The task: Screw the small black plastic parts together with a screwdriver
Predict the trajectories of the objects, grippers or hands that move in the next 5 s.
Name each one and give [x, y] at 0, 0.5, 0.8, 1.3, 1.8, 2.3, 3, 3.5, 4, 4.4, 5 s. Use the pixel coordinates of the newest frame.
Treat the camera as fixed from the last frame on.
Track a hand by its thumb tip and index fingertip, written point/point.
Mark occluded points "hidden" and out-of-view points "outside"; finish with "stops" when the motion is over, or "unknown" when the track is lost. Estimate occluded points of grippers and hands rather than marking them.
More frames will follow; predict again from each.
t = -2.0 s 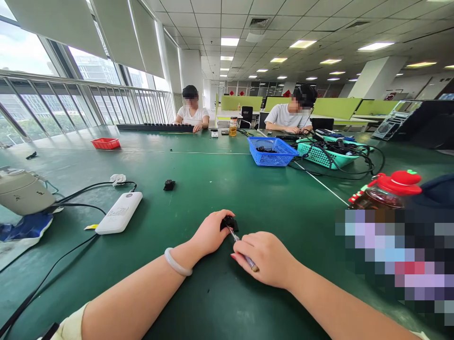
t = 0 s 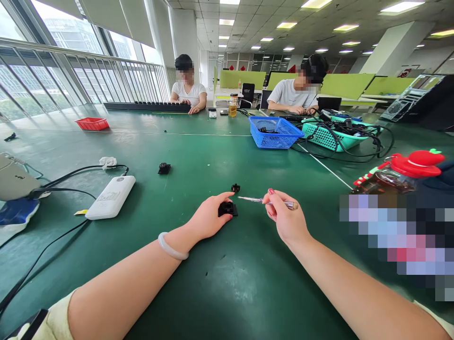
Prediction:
clear-handled screwdriver: [268, 201] [257, 214] [261, 218] [259, 212] [253, 216] [255, 210] [257, 193] [260, 195] [264, 198] [261, 198] [259, 198]
black plastic housing: [228, 209] [229, 210] [228, 210] [228, 209] [229, 209] [229, 209] [222, 201] [214, 198] [207, 196] [155, 186] [157, 182]
left hand: [229, 215]/[234, 194] [228, 217]/[236, 194] [228, 217]/[236, 195] [229, 216]/[236, 195] [230, 214]/[237, 195] [231, 214]/[237, 194] [207, 198]/[211, 194] [240, 207]/[236, 188] [208, 198]/[211, 193] [160, 188]/[159, 185] [158, 185]/[160, 176]
right hand: [266, 189]/[262, 207] [245, 208]/[245, 220] [251, 209]/[249, 225] [248, 210]/[252, 214] [239, 210]/[250, 220] [244, 205]/[252, 213] [253, 192]/[250, 194] [258, 191]/[252, 195] [261, 193]/[257, 199] stops

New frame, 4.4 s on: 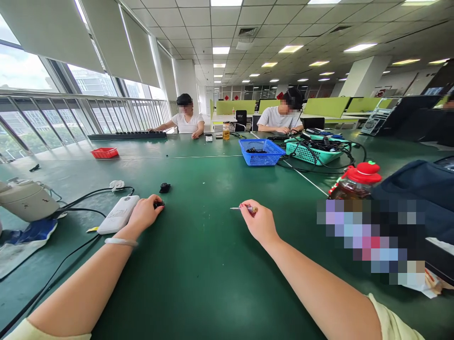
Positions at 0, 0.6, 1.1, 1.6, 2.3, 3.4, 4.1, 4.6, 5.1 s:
black plastic housing: [158, 204] [160, 200] [156, 200] [150, 209] stops
left hand: [163, 206]/[162, 203] [161, 203]/[163, 195] [161, 202]/[159, 197] [151, 202]/[153, 196] [144, 208]/[152, 203] [153, 199]/[147, 203] [155, 199]/[146, 208] stops

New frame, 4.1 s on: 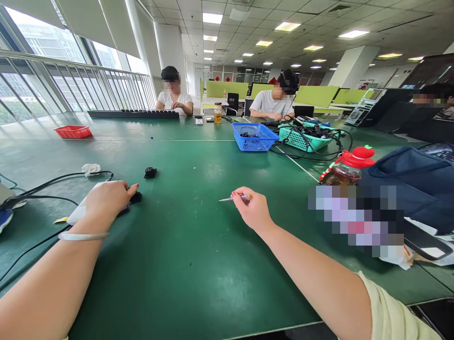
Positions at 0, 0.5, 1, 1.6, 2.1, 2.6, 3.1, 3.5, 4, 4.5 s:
flat black plastic cover: [123, 212] [123, 212] [123, 212] [123, 212] [123, 212] [123, 212] [123, 212] [127, 200] [130, 187] hidden
left hand: [138, 185]/[128, 196] [140, 186]/[129, 196] [139, 186]/[127, 195] [134, 180]/[126, 188] [136, 183]/[126, 196] [140, 185]/[128, 196] [131, 184]/[115, 190] [126, 203]/[118, 208] [133, 189]/[128, 187] [139, 190]/[130, 183]

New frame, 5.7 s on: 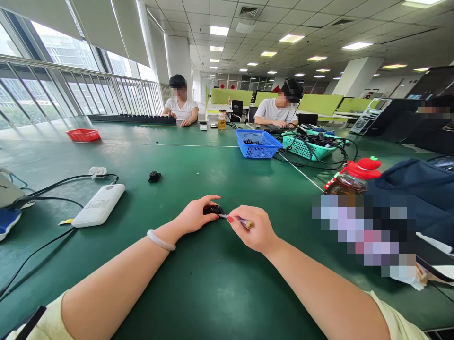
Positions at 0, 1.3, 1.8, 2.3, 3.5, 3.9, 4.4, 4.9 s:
clear-handled screwdriver: [236, 220] [238, 213] [244, 206] [233, 216] [236, 204] [227, 211] [230, 208] [246, 198]
left hand: [218, 216]/[221, 199] [217, 216]/[221, 203] [217, 216]/[221, 196] [216, 218]/[223, 196] [218, 218]/[222, 208] [221, 221]/[223, 212] [221, 220]/[226, 209] [209, 200]/[216, 193]
right hand: [230, 217]/[230, 225] [234, 207]/[230, 217] [241, 195]/[238, 209] [225, 213]/[226, 222] [238, 204]/[238, 190] [229, 212]/[220, 203] [235, 209]/[226, 200] [249, 199]/[253, 196]

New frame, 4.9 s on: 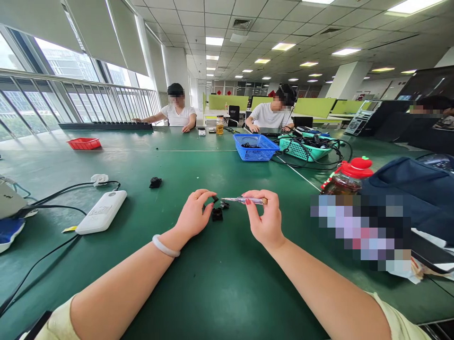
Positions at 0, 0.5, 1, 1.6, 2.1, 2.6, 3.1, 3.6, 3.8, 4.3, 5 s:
clear-handled screwdriver: [245, 200] [243, 197] [245, 199] [240, 205] [237, 207] [238, 207] [238, 208] [238, 208] [237, 208] [237, 209] [228, 211]
black plastic housing: [217, 214] [218, 215] [220, 207] [143, 196] [137, 205] [138, 206] [138, 206] [139, 205] [139, 205] [140, 200] [197, 213]
small black insert with metal contacts: [225, 205] [225, 205] hidden hidden [133, 194] hidden hidden hidden hidden hidden hidden
flat black plastic cover: hidden hidden hidden hidden [123, 220] [123, 220] [123, 220] [131, 199] [134, 191] [139, 196] hidden
left hand: [210, 204]/[216, 197] [218, 207]/[218, 201] [221, 207]/[224, 205] [147, 197]/[147, 190] [133, 195]/[137, 188] [132, 197]/[141, 195] [137, 201]/[142, 192] unknown
right hand: [248, 201]/[252, 197] [246, 196]/[247, 194] [249, 195]/[248, 194] [245, 200]/[244, 197] [241, 202]/[240, 198] [240, 203]/[240, 199] [241, 203]/[240, 198] [240, 203]/[240, 198] [240, 203]/[240, 198] [240, 204]/[240, 198] [232, 209]/[229, 200]

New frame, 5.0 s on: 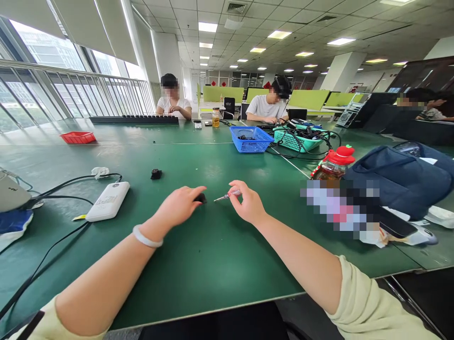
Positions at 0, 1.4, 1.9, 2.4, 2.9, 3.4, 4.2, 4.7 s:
clear-handled screwdriver: [227, 195] [221, 200] [224, 199] [224, 195] [226, 202] [219, 213] [217, 215] [212, 216]
black plastic housing: [200, 198] [206, 205] [206, 204] [204, 203] stops
left hand: [199, 201]/[204, 188] [211, 207]/[213, 198] [210, 205]/[212, 196] [208, 204]/[211, 196] [206, 203]/[209, 193] stops
right hand: [231, 194]/[228, 186] [226, 206]/[221, 206] [228, 205]/[223, 205] [228, 201]/[224, 201] [223, 202]/[223, 202] [216, 219]/[218, 217] [214, 218]/[217, 219] [207, 223]/[211, 221]

